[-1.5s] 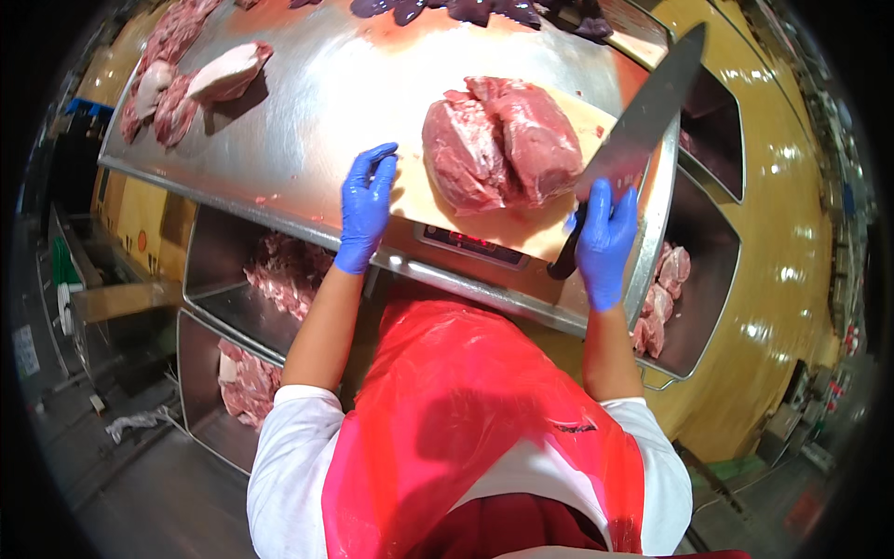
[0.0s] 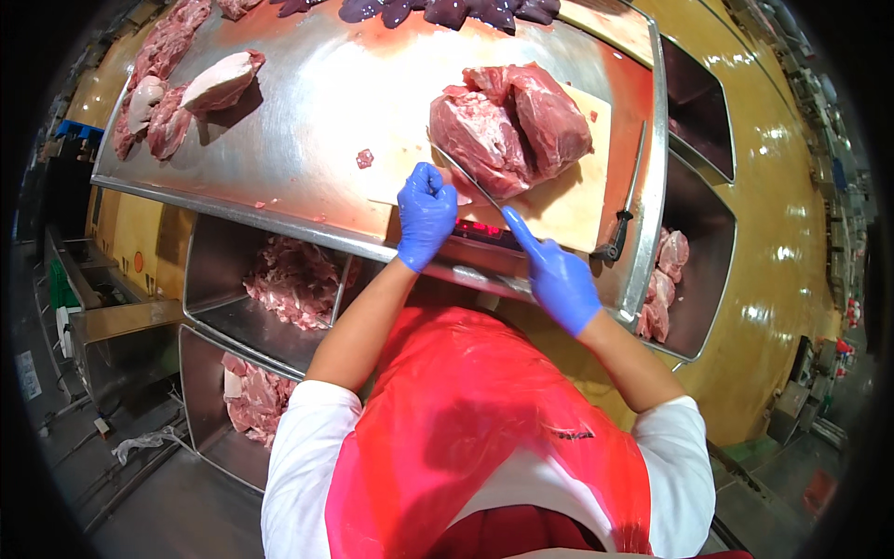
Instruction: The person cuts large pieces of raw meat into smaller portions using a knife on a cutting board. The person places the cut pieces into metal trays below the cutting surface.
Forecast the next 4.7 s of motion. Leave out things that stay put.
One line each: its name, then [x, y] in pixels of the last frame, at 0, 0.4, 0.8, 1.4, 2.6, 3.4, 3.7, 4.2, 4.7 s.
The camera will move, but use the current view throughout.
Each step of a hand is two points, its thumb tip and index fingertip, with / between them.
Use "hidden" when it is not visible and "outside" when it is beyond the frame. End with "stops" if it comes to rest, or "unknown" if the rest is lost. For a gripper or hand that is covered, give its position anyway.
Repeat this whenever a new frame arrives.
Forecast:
large black-handled knife: [496, 205] [492, 127] [490, 173] [598, 212] [495, 213] [452, 212] [469, 66] [429, 213] [638, 151]
thin ragged meat trimming: hidden hidden hidden hidden [446, 173] [419, 132] [415, 142] [455, 19] [262, 283]
left hand: [446, 185]/[438, 189] [452, 199]/[438, 167] [446, 195]/[442, 191] [468, 185]/[453, 162] [435, 139]/[426, 142] [411, 115]/[406, 116] [413, 113]/[408, 113] [435, 18]/[431, 22] [253, 285]/[249, 280]
right hand: [540, 262]/[514, 212] [518, 208]/[522, 143] [528, 238]/[507, 185] [615, 272]/[618, 225] [526, 287]/[512, 225] [449, 290]/[465, 218] [444, 106]/[482, 69] [426, 285]/[450, 217] [642, 130]/[633, 129]

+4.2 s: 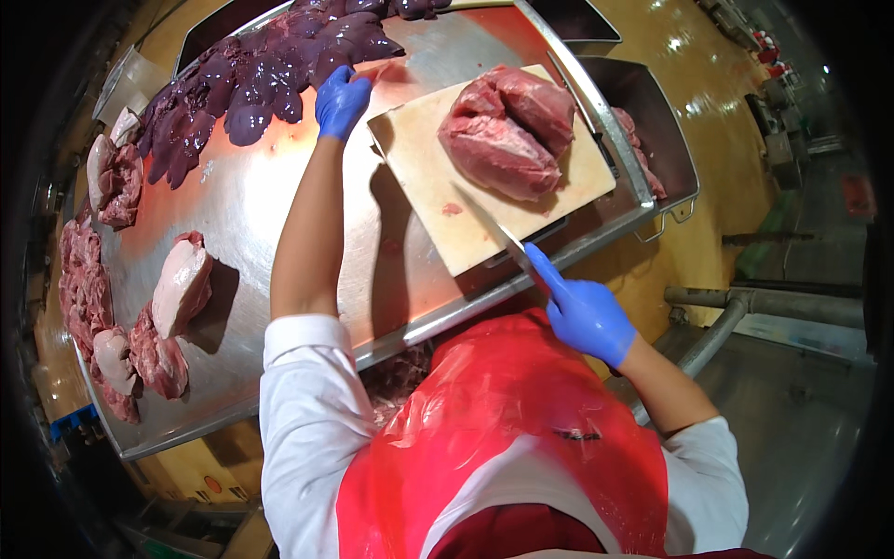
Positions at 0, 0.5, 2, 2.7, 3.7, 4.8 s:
large black-handled knife: [520, 252] [605, 99] [620, 135] [488, 153] [495, 146] [608, 239]
thin ragged meat trimming: [383, 74] [371, 411] hidden hidden hidden hidden
small meat trimming: hidden hidden hidden hidden [464, 208] [310, 363]
left hand: [366, 83]/[360, 89] [367, 419]/[358, 418] [419, 178]/[405, 162] [468, 212]/[460, 204] [464, 211]/[454, 207] [320, 366]/[303, 357]
right hand: [558, 303]/[542, 244] [600, 82]/[589, 84] [611, 150]/[603, 149] [512, 188]/[500, 138] [522, 194]/[515, 143] [631, 254]/[619, 228]

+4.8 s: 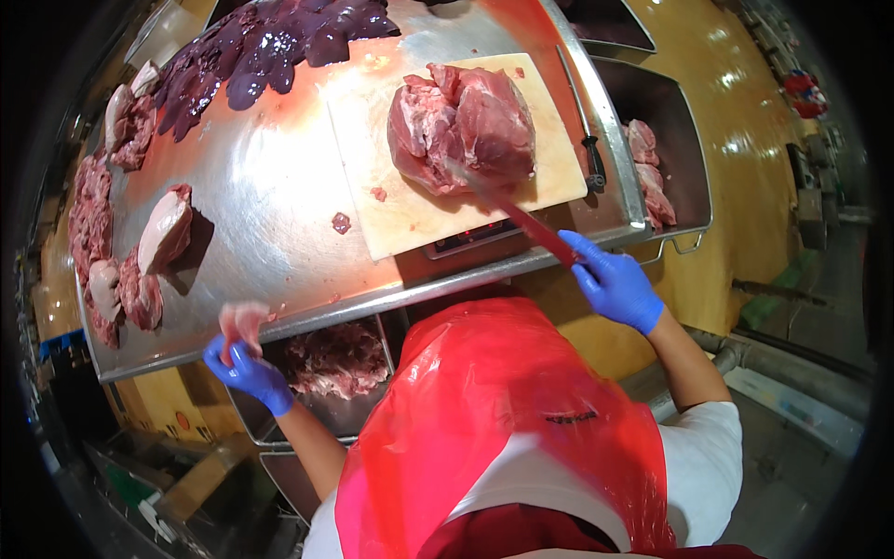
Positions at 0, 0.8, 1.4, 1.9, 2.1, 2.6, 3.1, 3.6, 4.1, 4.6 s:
large black-handled knife: [552, 242] [487, 56] [479, 94] [443, 108] [517, 78] [566, 102] [441, 118] [473, 194] [582, 205] [544, 179]
large lean red meat chunk: [461, 130] [461, 119] [462, 121] [441, 134] [459, 121] [459, 121] [459, 121] [459, 121] [467, 118] [449, 102]
left hand: [249, 330]/[237, 320] [378, 119]/[373, 100] [416, 100]/[390, 81] [385, 100]/[372, 82] [309, 161]/[304, 130] [264, 197]/[276, 167] [342, 202]/[342, 192] [361, 197]/[361, 188] [437, 175]/[402, 158] [423, 148]/[390, 120]
right hand: [579, 263]/[566, 231] [485, 57]/[475, 66] [460, 71]/[453, 73] [437, 73]/[430, 79] [513, 44]/[505, 51] [569, 57]/[553, 44] [457, 151]/[452, 97] [517, 230]/[486, 184] [617, 241]/[606, 196] [550, 215]/[562, 161]

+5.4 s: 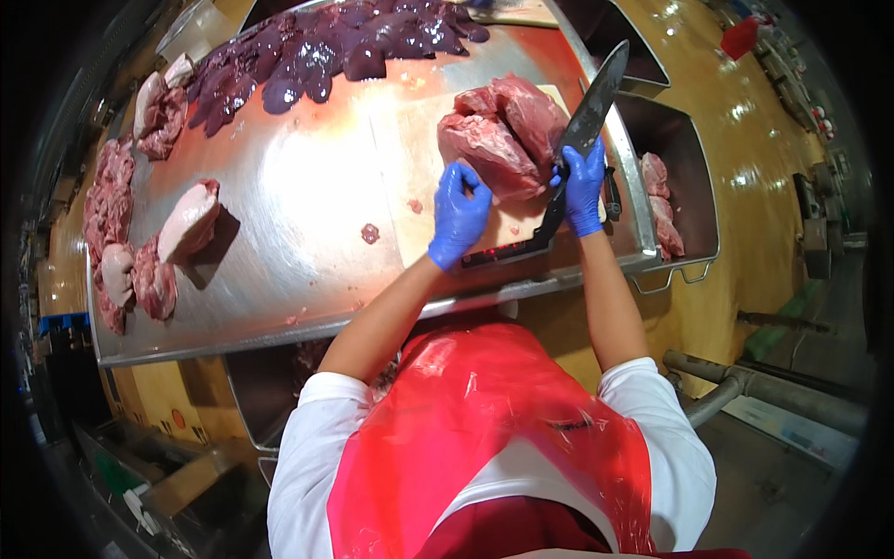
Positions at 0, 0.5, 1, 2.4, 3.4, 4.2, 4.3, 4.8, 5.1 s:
large black-handled knife: [577, 140] [488, 181] [557, 220] [486, 214] [442, 131] [449, 172] [465, 211] [606, 137] [550, 93]
thin pink meat slice: hidden [472, 204] [450, 207] [437, 186] [429, 154] [427, 141] [427, 124] [266, 380] hidden
left hand: [479, 185]/[468, 181] [474, 205]/[457, 205] [440, 220]/[423, 215] [424, 179]/[416, 163] [431, 184]/[425, 175] [413, 146]/[415, 128] [406, 115]/[407, 101] [294, 382]/[278, 374] [408, 245]/[373, 224]
right hand: [565, 151]/[583, 127] [535, 218]/[505, 176] [601, 251]/[570, 211] [519, 269]/[502, 214] [447, 189]/[458, 134] [452, 233]/[459, 177] [482, 290]/[478, 225] [599, 144]/[596, 148] [541, 76]/[527, 79]

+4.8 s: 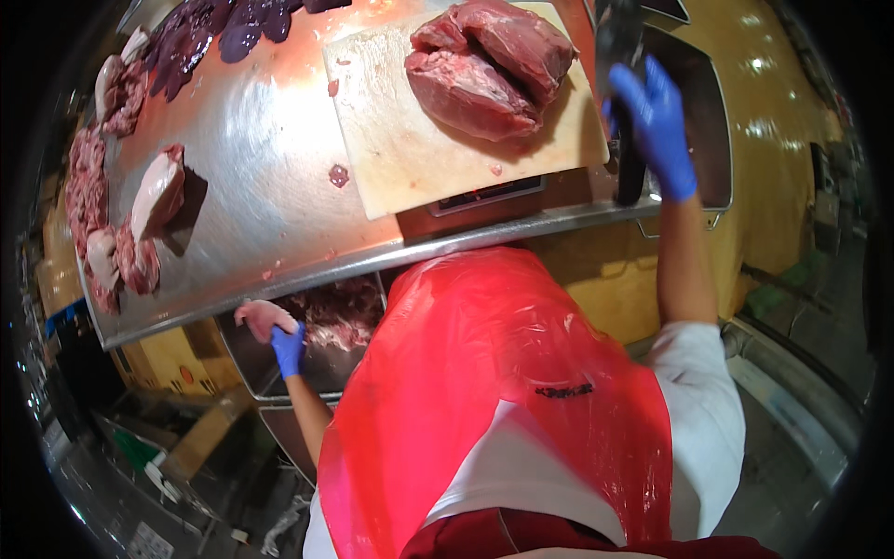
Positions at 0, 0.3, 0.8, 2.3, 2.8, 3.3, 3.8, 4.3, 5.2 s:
large black-handled knife: [622, 70] [556, 11] [532, 67] [586, 53] [601, 70] [542, 72] [556, 150] [653, 208] [528, 270]
large lean red meat chunk: [490, 70] [486, 65] [451, 70] [496, 78] [495, 75] [500, 85] [492, 85] [503, 88] [482, 84]
left hand: [291, 317]/[275, 311] [380, 188]/[343, 167] [406, 9]/[428, 4] [479, 63]/[467, 15] [367, 50]/[350, 19] [491, 46]/[470, 4] [491, 43]/outside [498, 53]/[467, 25] [435, 2]/[429, 16]
right hand: [612, 78]/[609, 81] outside [512, 89]/[520, 84] [570, 72]/[558, 66] [596, 80]/[591, 80] [545, 81]/[541, 33] [556, 168]/[554, 104] [658, 247]/[663, 184] [547, 299]/[521, 237]

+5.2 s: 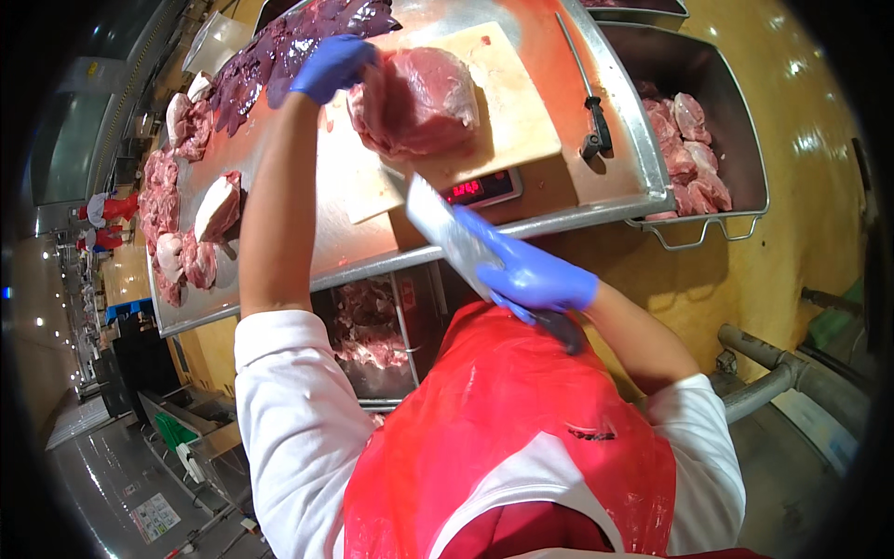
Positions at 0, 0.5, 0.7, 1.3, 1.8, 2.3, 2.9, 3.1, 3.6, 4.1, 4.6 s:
large black-handled knife: [468, 252] [412, 207] [436, 239] [524, 42] [485, 59] [602, 78] [705, 136] [533, 84] [453, 92] [299, 157] [258, 187]
large lean red meat chunk: [419, 102] [419, 102] [419, 102] [419, 102] [430, 98] [547, 94] hidden hidden hidden hidden hidden
red meat strip: [367, 98] [347, 102] [233, 100] hidden hidden hidden hidden hidden hidden hidden hidden
pork piece with pale skin: [218, 207] [218, 207] [218, 207] [218, 207] [218, 207] [218, 207] [218, 207] [218, 207] [228, 197] [269, 216] [266, 222]
left hand: [375, 44]/[376, 56] [332, 54]/[335, 65] [201, 120]/[208, 117] [325, 135]/[313, 121] [374, 94]/[376, 83] [505, 87]/[488, 67] [604, 164]/[604, 151] [456, 183]/[460, 160] [216, 186]/[213, 196] [249, 233]/[256, 229] [272, 237]/[285, 211]
right hand: [487, 277]/[464, 223] [423, 214]/[409, 157] [462, 262]/[434, 204] [515, 44]/[512, 52] [476, 66]/[478, 75] [596, 86]/[586, 89] [698, 151]/[691, 153] [552, 108]/[557, 114] [459, 105]/[468, 111] [296, 160]/[302, 165] [254, 192]/[265, 192]

